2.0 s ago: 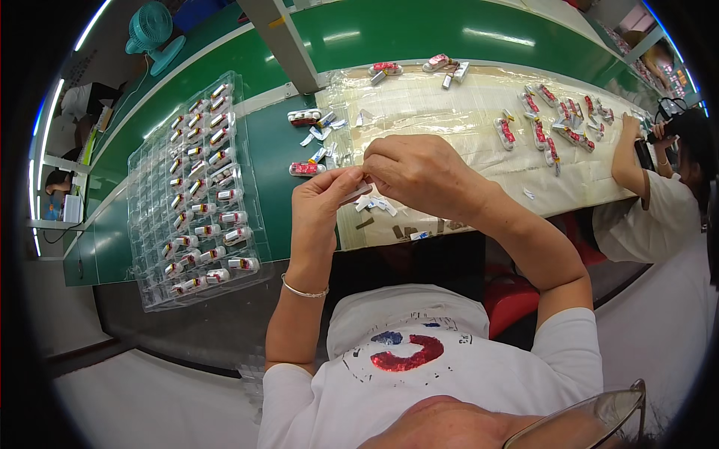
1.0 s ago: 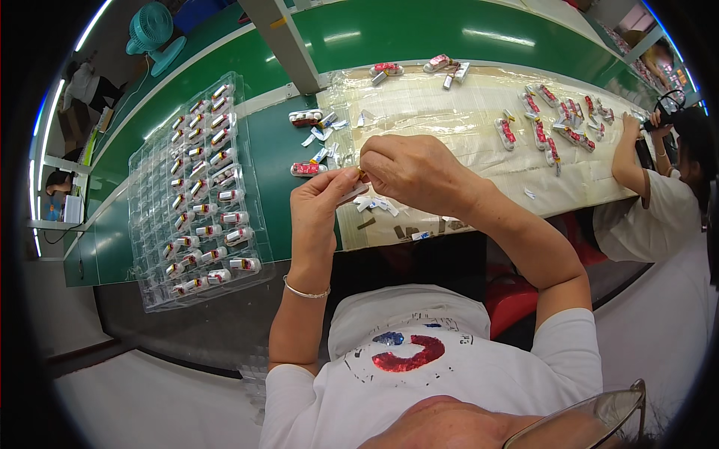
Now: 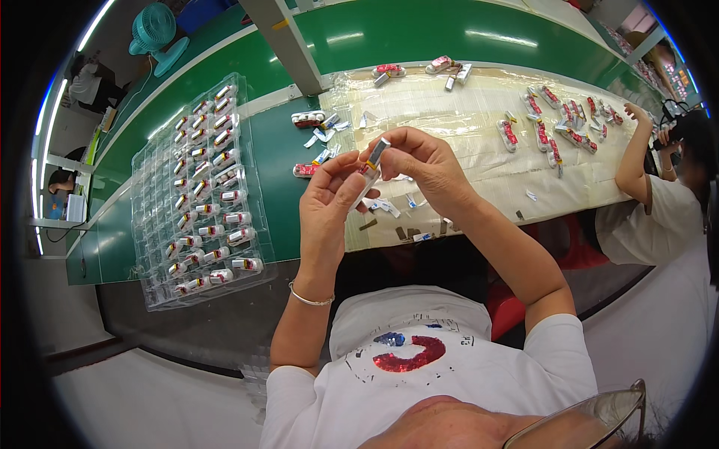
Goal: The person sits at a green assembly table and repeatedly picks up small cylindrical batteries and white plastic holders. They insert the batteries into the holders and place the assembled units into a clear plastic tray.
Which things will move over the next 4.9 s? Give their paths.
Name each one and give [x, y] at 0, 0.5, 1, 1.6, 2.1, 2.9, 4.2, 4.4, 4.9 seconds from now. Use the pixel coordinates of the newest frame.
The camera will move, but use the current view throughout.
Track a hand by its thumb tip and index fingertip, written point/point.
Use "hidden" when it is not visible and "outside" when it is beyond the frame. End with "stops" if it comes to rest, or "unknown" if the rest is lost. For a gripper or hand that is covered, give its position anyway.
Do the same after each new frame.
white holder with red circuit board and battery: [366, 177] [343, 176] [343, 180] [346, 184] [348, 186] [351, 189] [361, 190] [356, 186] [352, 173]
left hand: [358, 176]/[358, 160] [353, 184]/[339, 160] [356, 189]/[340, 162] [354, 193]/[343, 162] [356, 197]/[345, 164] [343, 201]/[331, 166] [360, 200]/[349, 178] [356, 195]/[347, 172] [328, 169]/[343, 159]
right hand: [385, 154]/[373, 147] [379, 172]/[368, 153] [372, 184]/[360, 161] [373, 192]/[358, 168] [383, 194]/[363, 171] [375, 211]/[367, 165] [379, 201]/[374, 167] [376, 197]/[371, 169] [372, 172]/[362, 157]

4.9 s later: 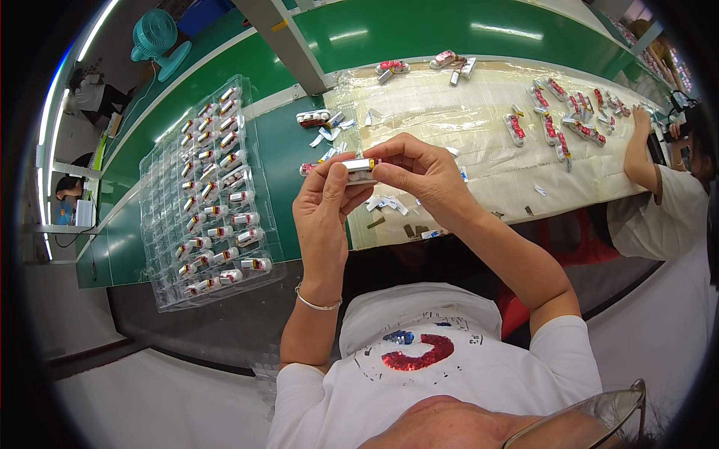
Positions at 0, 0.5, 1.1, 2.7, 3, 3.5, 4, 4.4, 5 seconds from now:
white holder with red circuit board and battery: [358, 172] [363, 173] [370, 195] [329, 190] [216, 218] [179, 233] stops
white holder with red circuit board and battery: [392, 67] [392, 67] [392, 67] [392, 67] [392, 67] [403, 78] [388, 84] [348, 158] [370, 196]
left hand: [334, 168]/[349, 157] [345, 173]/[357, 157] [377, 211]/[361, 180] [328, 198]/[324, 180] [219, 222]/[212, 212] [176, 236]/[172, 229] [187, 224]/[179, 210] [347, 175]/[325, 134] [359, 179]/[370, 174]
right hand: [377, 169]/[368, 155] [383, 169]/[372, 156] [394, 204]/[386, 179] [369, 158]/[363, 143] [384, 90]/[383, 72] [411, 84]/[415, 77] [401, 85]/[400, 78] [375, 146]/[357, 135] [387, 172]/[371, 158]

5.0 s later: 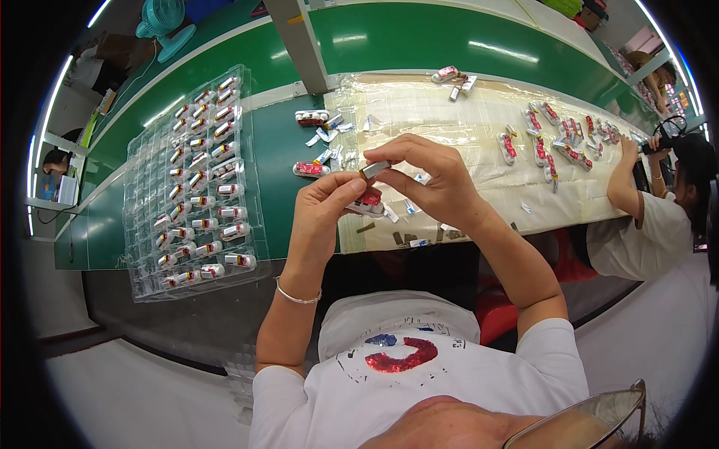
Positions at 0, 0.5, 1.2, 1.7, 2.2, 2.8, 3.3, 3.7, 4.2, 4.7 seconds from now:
white holder with red circuit board and battery: [366, 200] [368, 203] [368, 208] [367, 205] [367, 203] [375, 201] [368, 186] [366, 181] [359, 181] [356, 181]
left hand: [355, 182]/[366, 179] [355, 183]/[369, 180] [364, 186]/[369, 189] [361, 183]/[367, 187] [360, 183]/[365, 184] [361, 185]/[369, 178] [358, 186]/[361, 165] [355, 188]/[360, 164] [357, 191]/[353, 169] [357, 192]/[348, 168]
right hand: [385, 178]/[373, 162] [391, 185]/[386, 177] [393, 192]/[391, 186] [391, 188]/[392, 183] [386, 178]/[391, 174] [392, 179]/[380, 164] [390, 180]/[383, 161] [387, 180]/[381, 158] [386, 183]/[381, 159] [382, 191]/[374, 172]

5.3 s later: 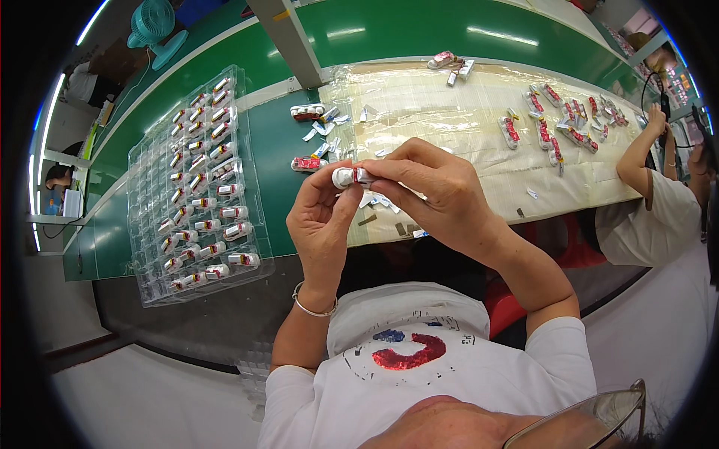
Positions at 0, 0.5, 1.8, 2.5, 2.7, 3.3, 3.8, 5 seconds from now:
white holder with red circuit board and battery: [353, 177] [351, 179] [359, 185] [347, 176] [347, 177] [346, 175] [209, 206] [160, 211]
white holder with red circuit board and battery: [460, 68] [460, 68] [460, 68] [460, 68] [460, 68] [460, 68] [460, 68] [428, 108]
left hand: [353, 187]/[345, 162] [351, 189]/[343, 164] [343, 202]/[324, 164] [351, 191]/[324, 158] [356, 190]/[324, 158] [345, 185]/[330, 157] [198, 209]/[198, 197] [159, 212]/[160, 207]
right hand: [381, 188]/[369, 165] [383, 192]/[369, 171] [368, 204]/[360, 165] [363, 189]/[351, 161] [363, 189]/[351, 162] [361, 186]/[351, 168] [453, 81]/[456, 55] [441, 108]/[428, 95]

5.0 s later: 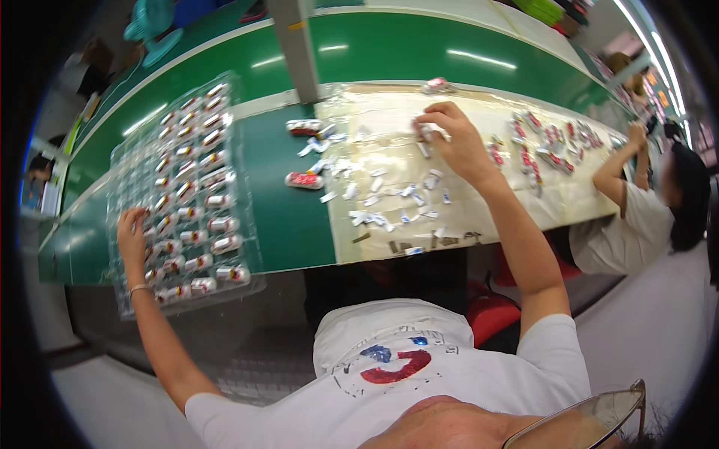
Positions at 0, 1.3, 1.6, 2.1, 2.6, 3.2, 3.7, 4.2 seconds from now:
white holder with red circuit board and battery: [142, 217] [156, 211] stops
white holder with red circuit board and battery: [425, 134] [381, 210] [372, 215] [373, 214] [376, 213] stops
left hand: [139, 218]/[141, 212] [373, 195]/[377, 191] [364, 192]/[374, 198] [364, 196]/[373, 202] [367, 196]/[375, 201] [364, 196]/[373, 200] [368, 196]/[376, 200] [365, 196]/[378, 196]
right hand: [434, 133]/[422, 120] [388, 189]/[384, 183] [387, 198]/[387, 195] [386, 200]/[386, 195] [387, 201]/[392, 193] [409, 166]/[407, 164] [391, 190]/[394, 187] [400, 194]/[389, 184]

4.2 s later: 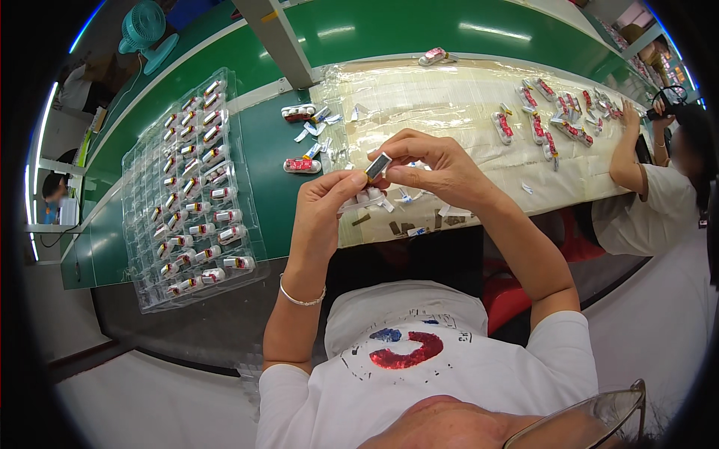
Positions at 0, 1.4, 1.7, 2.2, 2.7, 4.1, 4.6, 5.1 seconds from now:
white holder with red circuit board and battery: [368, 193] [350, 182] [351, 185] [353, 189] [348, 192] [370, 180] [361, 181] [354, 174]
left hand: [357, 176]/[373, 175] [362, 188]/[347, 167] [363, 192]/[349, 172] [364, 195]/[351, 174] [358, 201]/[346, 177] [361, 201]/[352, 176] [371, 203]/[349, 173] [343, 173]/[345, 162]
right hand: [393, 172]/[382, 161] [379, 188]/[367, 167] [379, 190]/[364, 168] [379, 194]/[362, 174] [380, 198]/[360, 181] [378, 199]/[374, 160] [378, 184]/[369, 153] [372, 157]/[358, 157]

